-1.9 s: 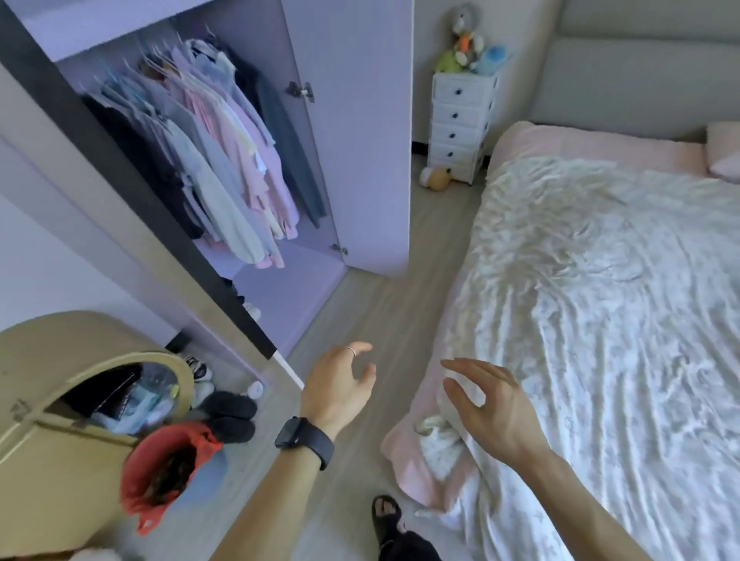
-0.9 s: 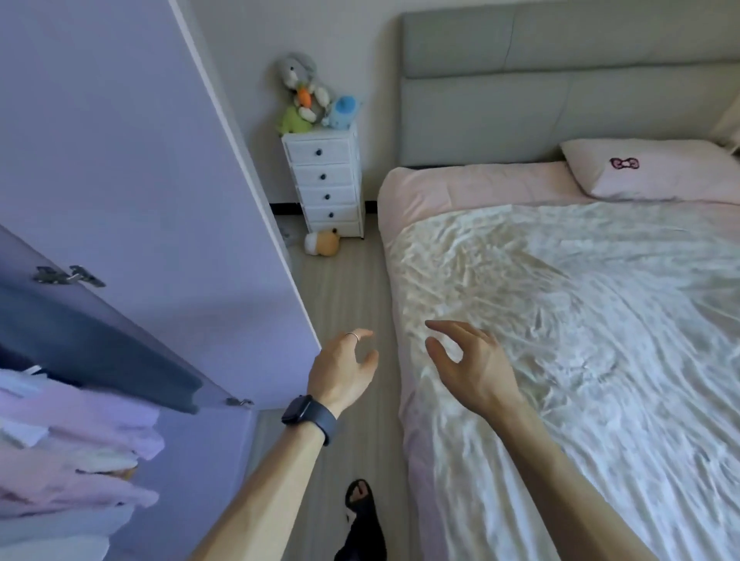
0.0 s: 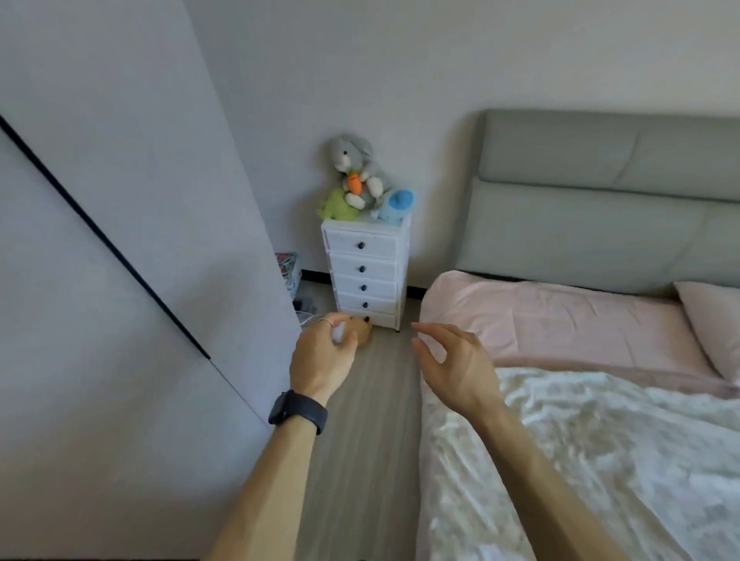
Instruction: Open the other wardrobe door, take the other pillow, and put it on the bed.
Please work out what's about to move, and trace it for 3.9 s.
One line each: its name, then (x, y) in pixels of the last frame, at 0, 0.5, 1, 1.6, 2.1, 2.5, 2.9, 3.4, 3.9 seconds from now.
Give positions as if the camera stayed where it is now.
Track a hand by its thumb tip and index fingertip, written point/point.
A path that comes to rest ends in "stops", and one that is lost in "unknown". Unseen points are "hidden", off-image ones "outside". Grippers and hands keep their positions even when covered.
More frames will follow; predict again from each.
wardrobe door with long black handle: (92, 370) (92, 370) outside outside outside outside outside hidden hidden
plain wardrobe door without handle: (162, 197) (162, 197) (162, 197) (162, 197) (162, 197) (162, 197) (162, 197) (162, 197) (99, 37)
left hand: (352, 328)/(352, 316) (93, 209)/(47, 186) (23, 134)/outside (58, 148)/(58, 160) (128, 201)/(100, 198) (110, 270)/(35, 279) (44, 408)/outside (146, 287)/(91, 280) (75, 164)/(48, 152)
right hand: (418, 341)/(414, 326) (173, 218)/(162, 204) (67, 148)/(36, 98) (79, 151)/(42, 107) (165, 271)/(94, 283) (197, 401)/(67, 380) (190, 469)/(40, 465) (171, 233)/(136, 219) (117, 155)/(97, 105)

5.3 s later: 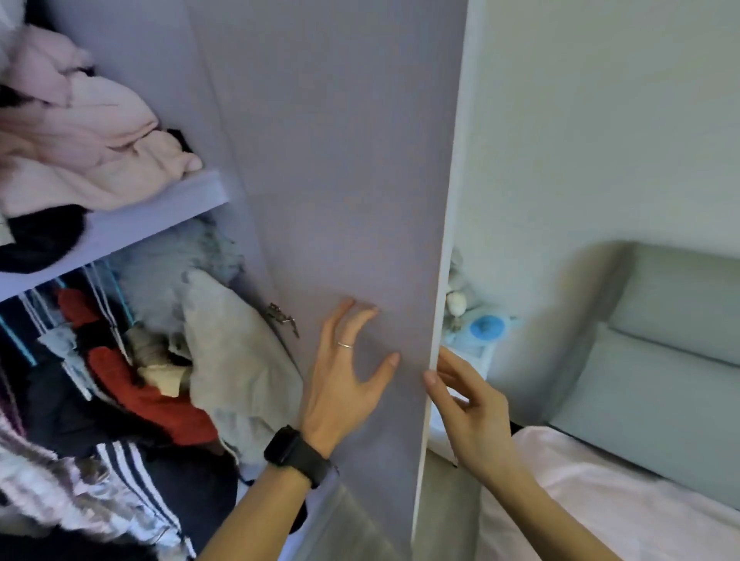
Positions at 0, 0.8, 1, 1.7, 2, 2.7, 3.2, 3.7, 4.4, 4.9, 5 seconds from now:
plain wardrobe door without handle: (353, 220) (374, 236) stops
pink pillow with strawberry patch: outside outside outside outside outside outside outside outside (260, 164) (592, 402) (633, 462)
left hand: (397, 355)/(377, 306) (328, 404)/(315, 366) (248, 434)/(233, 401) outside outside outside outside outside (138, 125)/(87, 111) (550, 351)/(515, 312) (596, 393)/(569, 351)
right hand: (424, 373)/(424, 347) (400, 408)/(403, 378) (305, 416)/(293, 397) outside outside outside outside outside (323, 140)/(381, 19) (703, 484)/outside outside

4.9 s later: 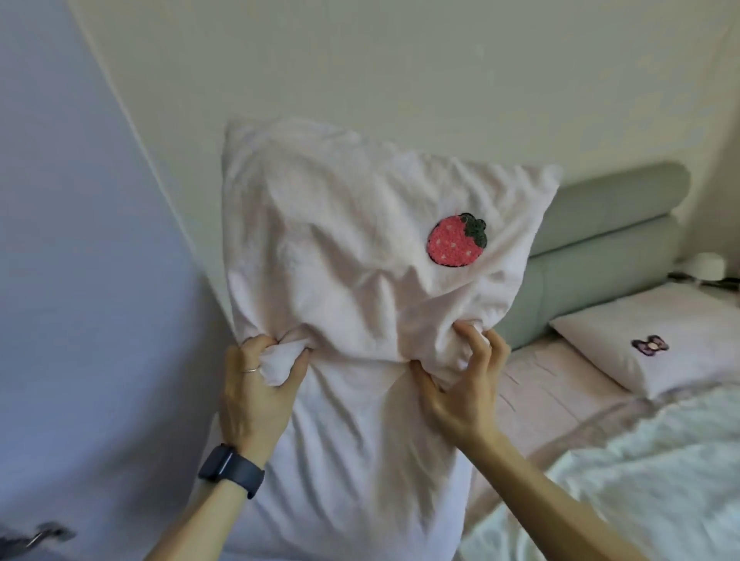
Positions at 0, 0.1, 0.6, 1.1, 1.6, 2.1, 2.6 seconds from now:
pink pillow with strawberry patch: (358, 364) (399, 382) (473, 446) (480, 467) (499, 405) (492, 406) (492, 406)
left hand: (309, 353)/(274, 343) (353, 358)/(324, 344) (449, 397)/(428, 387) (469, 402)/(457, 398) (496, 339)/(487, 334) (476, 371)/(475, 358) (473, 391)/(469, 371)
right hand: (416, 366)/(458, 325) (451, 381)/(494, 345) (517, 450)/(557, 430) (531, 443)/(562, 430) (541, 370)/(574, 372) (507, 391)/(534, 395) (493, 394)/(521, 390)

